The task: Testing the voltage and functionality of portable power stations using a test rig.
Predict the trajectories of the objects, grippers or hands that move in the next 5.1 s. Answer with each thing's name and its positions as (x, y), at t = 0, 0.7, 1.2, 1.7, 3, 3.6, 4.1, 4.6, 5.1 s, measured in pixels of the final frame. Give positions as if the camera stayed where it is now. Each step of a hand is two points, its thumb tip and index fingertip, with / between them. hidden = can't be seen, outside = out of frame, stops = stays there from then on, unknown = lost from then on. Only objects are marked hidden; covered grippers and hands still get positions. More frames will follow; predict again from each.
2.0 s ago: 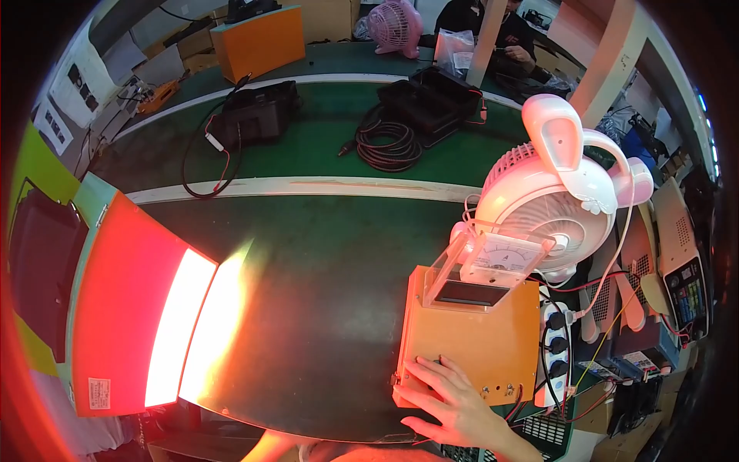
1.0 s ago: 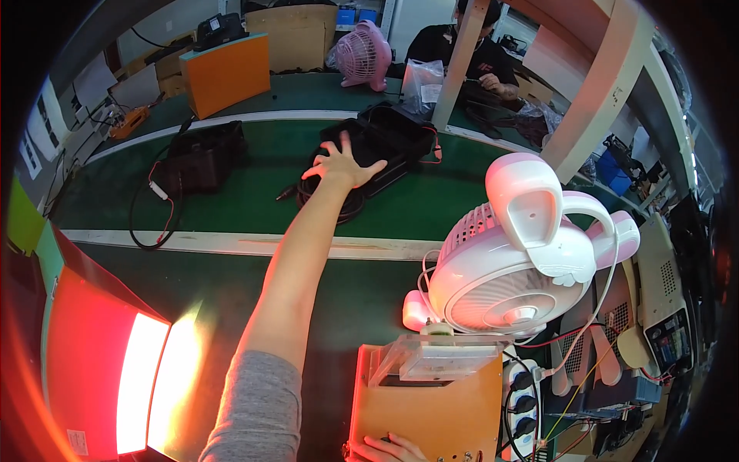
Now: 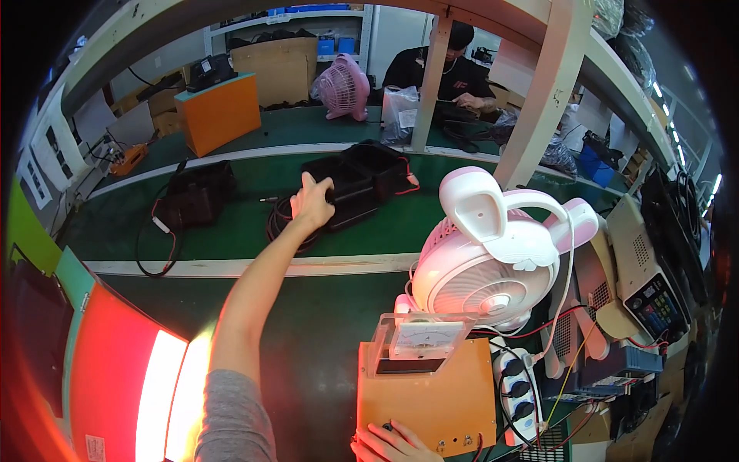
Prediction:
black portable power station with panel lid: (356, 182) (233, 340) outside (271, 432) (265, 430) stops
coiled black corrugated cable: (289, 219) (49, 362) (77, 401) (258, 341) (274, 339) stops
red lead with white fuse holder: (412, 180) (413, 324) outside hidden outside outside stops
left hand: (326, 208)/(328, 189) (77, 317)/(105, 258) (152, 437)/(181, 397) (302, 331)/(325, 302) outside outside outside outside outside
right hand: outside/(357, 445) outside/(369, 454) outside outside/(314, 436) outside outside outside stops

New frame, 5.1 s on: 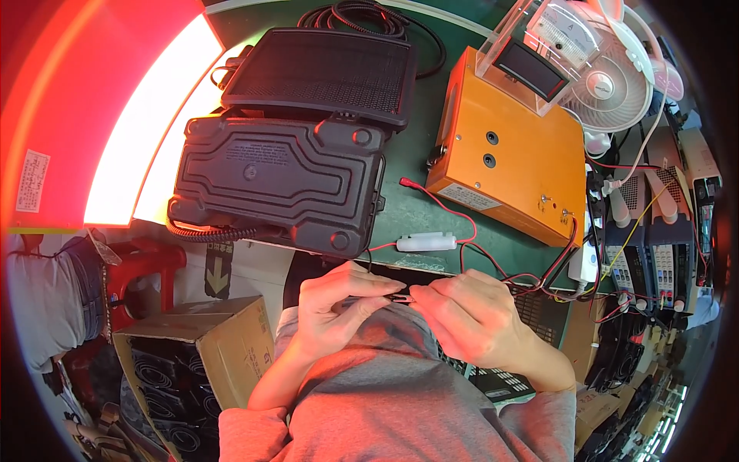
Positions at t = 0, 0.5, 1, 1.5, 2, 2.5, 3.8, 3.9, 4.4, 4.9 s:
red lead with white fuse holder: (426, 241) (426, 241) (426, 241) (458, 230) (342, 245) (406, 286) (407, 299) (407, 300) (409, 301) (397, 301)
test leads with alligator clips: (409, 298) (408, 298) (415, 291) (416, 321) (404, 337) (447, 289) (430, 302) (431, 302) (433, 304) (453, 286)
left hand: (383, 298)/(390, 286) (386, 300)/(393, 286) (390, 309)/(399, 292) (450, 228)/(439, 221) (412, 278)/(408, 247) (407, 291)/(427, 278) (407, 299)/(423, 287) (408, 298)/(423, 286) (410, 305)/(425, 291) (405, 312)/(411, 261)
right hand: (421, 305)/(420, 292) (426, 307)/(423, 296) (431, 308)/(431, 286) (428, 356)/(425, 345) (408, 334)/(405, 331) (451, 292)/(453, 264) (449, 301)/(444, 291) (449, 301)/(443, 291) (450, 307)/(448, 296) (462, 311)/(472, 253)

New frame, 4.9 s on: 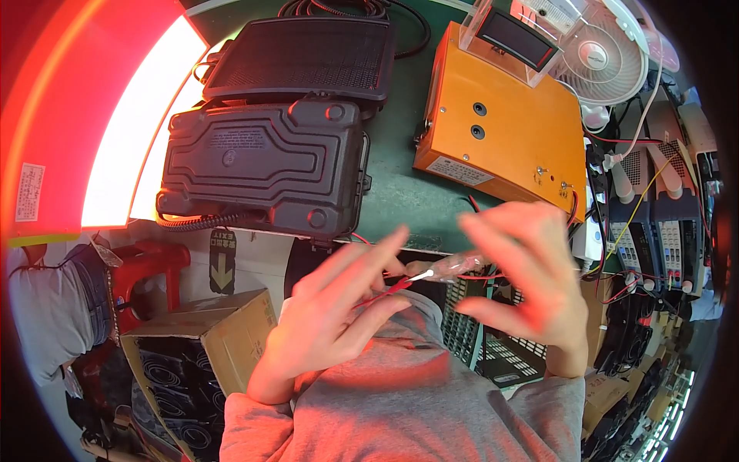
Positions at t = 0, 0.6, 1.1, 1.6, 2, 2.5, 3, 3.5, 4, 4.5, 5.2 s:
black portable power station with panel lid: (279, 122) (290, 121) (310, 112) (328, 112) (323, 107) (322, 123) (330, 120) (330, 120) (330, 120) (317, 90) (339, 101)
coiled black corrugated cable: (337, 8) (337, 8) (337, 8) (337, 8) (337, 8) (337, 8) (337, 8) (337, 8) (337, 8) (337, 8) (351, 13)
test leads with alligator clips: (453, 268) (424, 277) (474, 281) stops
left hand: (402, 296)/(406, 242) (216, 205)/(251, 96) (263, 200)/(281, 96) (302, 206)/(335, 113) (303, 217)/(347, 114) (302, 231)/(339, 117) (185, 216)/(188, 190) (208, 198)/(194, 165) (169, 156)/(160, 123) (178, 137)/(165, 104) (210, 41)/(202, 12)
right hand: (461, 294)/(469, 231) (441, 291)/(437, 276) (397, 372)/(374, 367) (353, 267)/(344, 260) (347, 281)/(343, 258) (458, 267)/(456, 231) (541, 163)/(539, 140) (553, 160)/(545, 150) (523, 181)/(550, 131) (303, 236)/(257, 115) (302, 232)/(255, 116)

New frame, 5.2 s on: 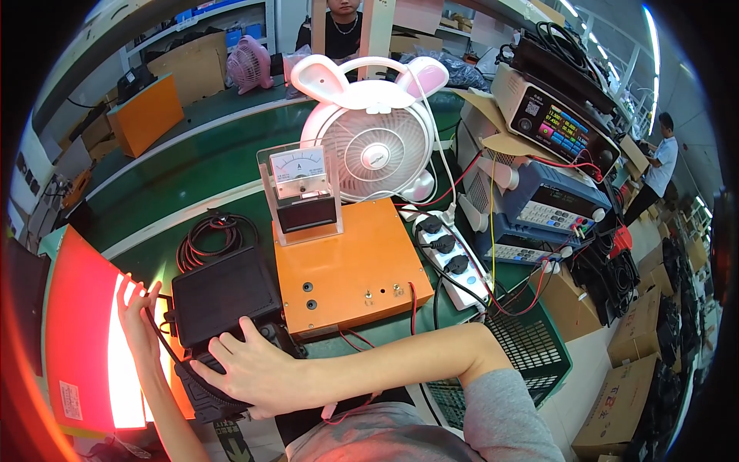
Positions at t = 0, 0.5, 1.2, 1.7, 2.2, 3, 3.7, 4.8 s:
red lead with white fuse holder: (329, 410) (329, 410) (329, 410) (332, 407) (338, 401) (327, 388) (325, 388) (325, 406)
test leads with alligator clips: (367, 386) (367, 386) (367, 386) (356, 381) (365, 377) (354, 371) (349, 368) (352, 392)
left hand: (144, 297)/(127, 270) (148, 236)/(129, 210) (134, 400)/(100, 377) (329, 425)/(330, 418) (370, 412)/(361, 403) (354, 399)/(335, 383) (347, 398)/(337, 385) (348, 415)/(347, 404)
right hand: (252, 404)/(193, 354) (251, 407)/(200, 359) (369, 290)/(354, 279) (373, 422)/(360, 413) (390, 401)/(382, 394) (379, 393)/(360, 381) (368, 385)/(351, 376) (375, 408)/(358, 398)

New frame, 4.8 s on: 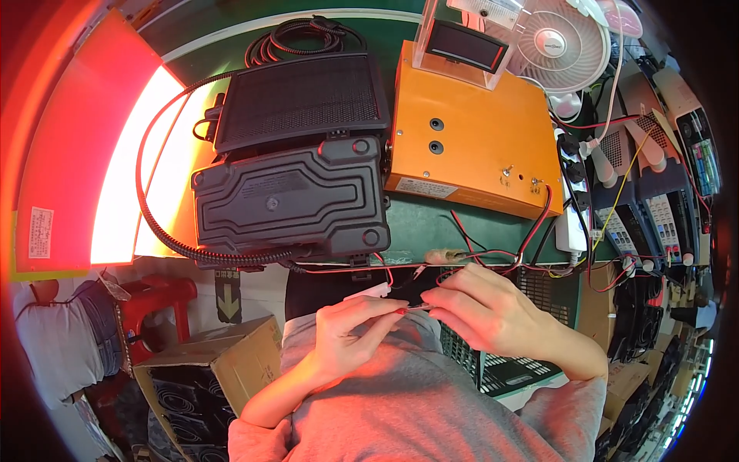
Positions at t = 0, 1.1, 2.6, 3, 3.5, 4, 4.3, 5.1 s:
black portable power station with panel lid: (296, 156) (296, 156) (317, 154) (315, 155) (302, 158) stops
coiled black corrugated cable: (298, 40) (298, 40) (298, 40) (281, 42) hidden hidden hidden (531, 167)
test leads with alligator clips: (434, 291) (426, 293) (455, 284) stops
left hand: (393, 314)/(402, 300) (393, 312)/(401, 303) (268, 266)/(281, 170) (284, 266)/(280, 147) (186, 240)/(214, 167) (353, 27)/outside (312, 3)/(289, 24) (400, 98)/(407, 76)
right hand: (435, 319)/(429, 300) (435, 319)/(430, 304) (315, 343)/(313, 340) (262, 58)/(306, 23) unknown

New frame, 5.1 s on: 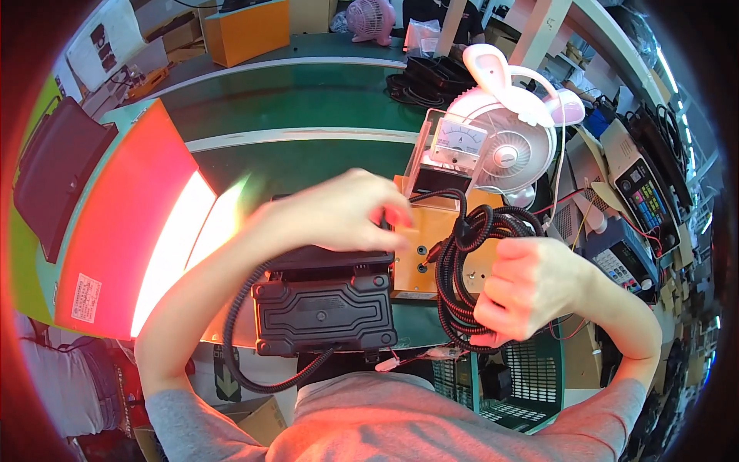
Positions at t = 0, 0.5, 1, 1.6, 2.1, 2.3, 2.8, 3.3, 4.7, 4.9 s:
coiled black corrugated cable: (483, 275) (469, 290) (431, 319) (419, 322) (415, 320) (415, 320) (415, 323) (415, 324) (426, 329) (427, 326)
left hand: (399, 239)/(401, 218) (419, 267)/(428, 254) (411, 274)/(430, 266) (398, 274)/(430, 266) (399, 275)/(425, 265) (406, 276)/(425, 263) (410, 282)/(425, 264) (397, 271)/(427, 264) (401, 271)/(428, 264) (403, 270)/(429, 263)
right hand: (494, 318)/(513, 299) (472, 353)/(475, 349) (538, 252)/(535, 229) (469, 293)/(470, 263) (463, 294)/(460, 265) (455, 281)/(458, 259) (459, 283)/(463, 256) (483, 293)/(482, 258) (477, 304)/(486, 262) (473, 308)/(480, 266)

